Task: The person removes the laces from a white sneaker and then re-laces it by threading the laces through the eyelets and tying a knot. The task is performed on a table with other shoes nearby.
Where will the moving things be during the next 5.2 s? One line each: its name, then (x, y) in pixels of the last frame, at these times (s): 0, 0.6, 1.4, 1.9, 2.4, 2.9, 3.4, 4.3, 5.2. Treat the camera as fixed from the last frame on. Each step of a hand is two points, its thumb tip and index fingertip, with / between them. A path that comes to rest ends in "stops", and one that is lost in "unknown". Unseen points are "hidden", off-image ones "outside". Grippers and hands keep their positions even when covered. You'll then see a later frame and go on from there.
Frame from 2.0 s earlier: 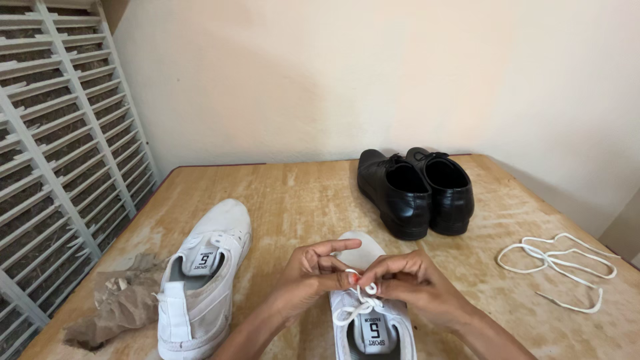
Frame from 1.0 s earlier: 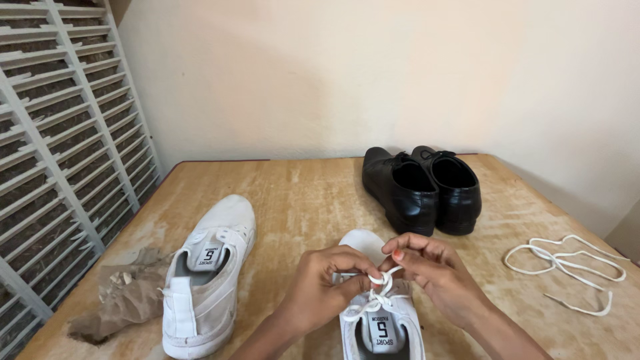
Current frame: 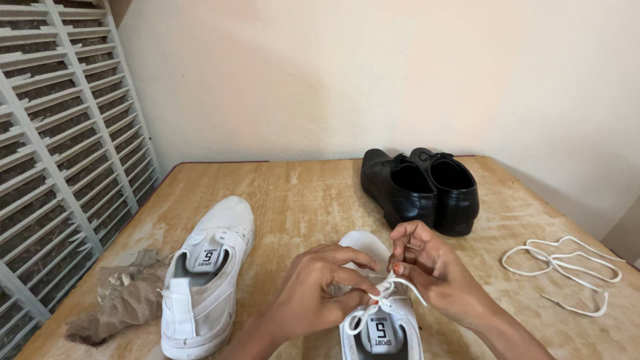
white sneaker: (376, 308) (376, 308) (376, 308) (376, 293) (374, 230) (361, 229) (359, 248) (355, 205) (347, 192)
white shoelace: (384, 296) (372, 297) (369, 295) (343, 172) stops
left hand: (361, 299)/(376, 294) (331, 316)/(343, 307) (351, 316)/(335, 281) (375, 333)/(354, 261) (383, 297)/(322, 197) (354, 283)/(309, 201) (345, 266)/(320, 221) (365, 271)/(350, 235) (283, 281)/(244, 237)
right hand: (393, 272)/(390, 243) (408, 288)/(390, 256) (393, 270)/(406, 264) (401, 325)/(411, 243) (413, 262)/(438, 197) (389, 262)/(410, 214) (386, 347)/(373, 234) (362, 259)/(386, 205) (288, 297)/(295, 238)

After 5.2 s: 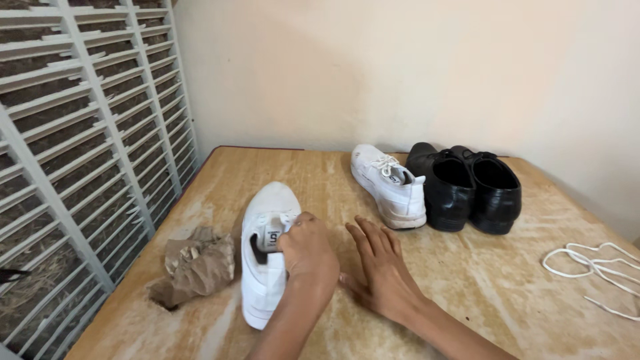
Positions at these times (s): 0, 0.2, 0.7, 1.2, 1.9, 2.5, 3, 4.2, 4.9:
white sneaker: (268, 250) (287, 253) (330, 261) (368, 278) (432, 270) (432, 270) (432, 270) (432, 270) (400, 273)
white shoelace: (596, 269) (596, 269) (596, 269) (596, 269) (596, 269) (567, 247) (624, 258) (611, 260) (592, 265)
left hand: (333, 264)/(297, 220) (350, 252)/(322, 218) (315, 187)/(310, 175) (350, 282)/(358, 237) (403, 234)/(403, 222) (604, 328)/(618, 284) (533, 261)/(522, 250) (410, 239)/(404, 223) (379, 268)/(387, 236)
right hand: (341, 279)/(351, 224) (368, 234)/(372, 212) (359, 270)/(342, 247) (389, 266)/(390, 277) (496, 224)/(512, 245) (554, 278)/(572, 276) (562, 265)/(554, 259) (524, 270)/(517, 261) (416, 221)/(415, 213)

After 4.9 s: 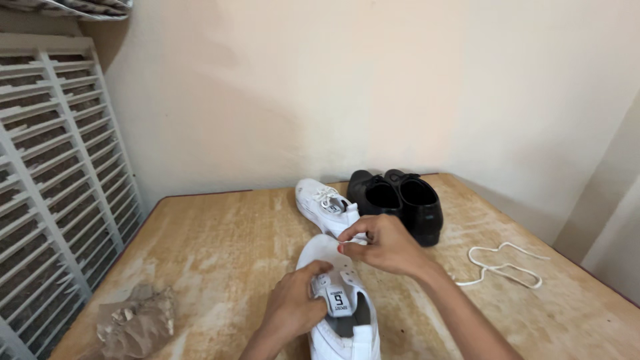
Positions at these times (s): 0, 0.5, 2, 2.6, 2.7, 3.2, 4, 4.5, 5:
white sneaker: (338, 302) (335, 303) (309, 321) (310, 321) (311, 321) (309, 327) (307, 327) (305, 321) (306, 319)
white shoelace: (492, 268) (473, 268) (466, 274) (463, 274) (464, 273) (465, 273) (464, 273) (468, 270) (471, 268)
left hand: (319, 301)/(326, 268) (322, 290)/(319, 267) (294, 296)/(314, 270) (297, 305)/(323, 273) (299, 308)/(330, 276) (295, 322)/(322, 295) (309, 300)/(310, 298) (317, 301)/(300, 293) (317, 304)/(309, 295)
right hand: (345, 251)/(345, 244) (336, 278)/(335, 253) (328, 296)/(326, 268) (360, 256)/(346, 248) (358, 257)/(346, 243) (361, 287)/(353, 286) (347, 310)/(344, 310) stops

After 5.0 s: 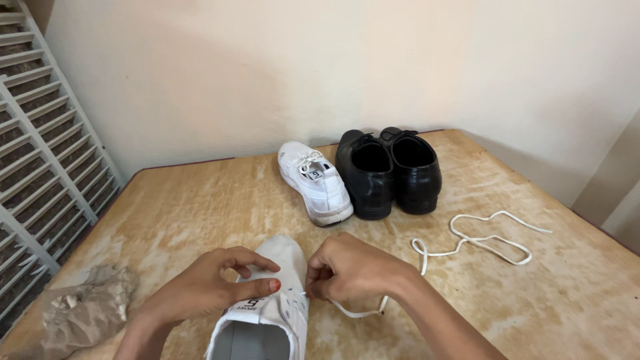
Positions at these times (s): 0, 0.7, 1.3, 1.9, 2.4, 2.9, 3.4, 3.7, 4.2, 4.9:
white sneaker: (267, 305) (267, 307) (266, 309) (274, 323) (275, 321) (294, 319) (306, 332) (305, 333) (307, 333) (298, 335)
white shoelace: (468, 241) (466, 240) (465, 244) (441, 240) (447, 239) (447, 240) (438, 249) stops
left hand: (279, 288)/(276, 276) (281, 293)/(277, 272) (279, 288)/(273, 266) (286, 330)/(285, 275) (272, 325)/(283, 276) (298, 312)/(294, 268) (294, 300)/(295, 284) (297, 306)/(291, 285) (299, 304)/(293, 290) (290, 318)/(286, 275)
right hand: (319, 293)/(313, 291) (322, 296)/(315, 297) (316, 289)/(308, 285) (331, 286)/(313, 285) (327, 288)/(315, 284) (325, 284)/(313, 280) (328, 281)/(314, 277) (317, 284)/(304, 275) (310, 287)/(298, 273) (314, 285)/(310, 279)

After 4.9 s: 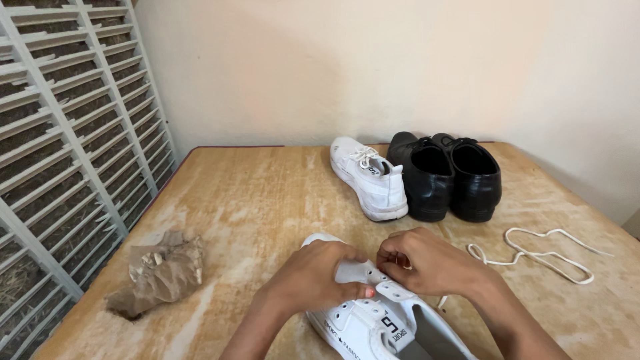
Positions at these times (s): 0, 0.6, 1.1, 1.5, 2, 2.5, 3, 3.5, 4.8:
white sneaker: (376, 314) (375, 311) (372, 308) (369, 303) (368, 303) (367, 303) (367, 303) (369, 304) (372, 290)
white shoelace: (523, 253) (525, 253) (522, 250) (520, 250) (521, 249) (520, 248) (522, 249) (524, 251) (545, 246)
left hand: (372, 297)/(362, 258) (369, 298)/(353, 270) (363, 289)/(356, 270) (363, 279)/(364, 264) (363, 272)/(365, 263) (367, 272)/(366, 260) (367, 273)/(366, 263) (365, 283)/(363, 257) (363, 335)/(376, 279)
right hand: (389, 271)/(383, 265) (389, 273)/(382, 268) (388, 271)/(384, 269) (385, 270)/(384, 274) (379, 271)/(380, 272) (387, 269)/(369, 243) (385, 270)/(382, 267) (385, 268)/(383, 269) (411, 297)/(410, 293)

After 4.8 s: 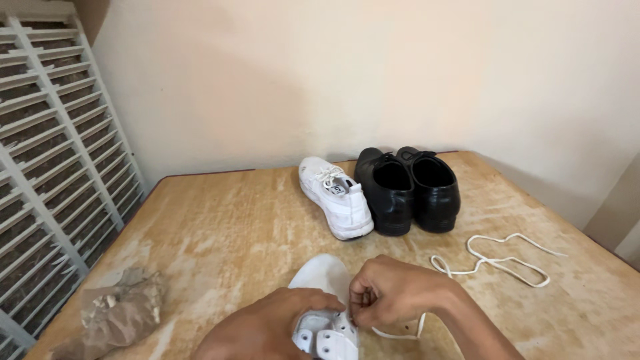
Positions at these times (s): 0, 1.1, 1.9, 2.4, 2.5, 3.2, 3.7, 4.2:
white sneaker: (324, 320) (314, 315) (316, 318) (317, 318) (316, 319) (305, 322) (313, 323) (307, 322)
white shoelace: (484, 260) (480, 260) (480, 260) (482, 261) (481, 262) (470, 264) (453, 271) (441, 270)
left hand: outside/(330, 307) (320, 301)/(323, 297) (313, 290)/(319, 291) (316, 292)/(316, 291) (315, 291)/(314, 289) (281, 258)/(278, 255) (296, 273)/(290, 245) (237, 237)/(249, 230)
right hand: (364, 323)/(365, 318) (338, 287)/(334, 290) (332, 287)/(330, 285) (334, 285)/(332, 285) (333, 285)/(331, 285) (317, 288)/(316, 281) (326, 274)/(320, 276) (311, 307)/(301, 293)

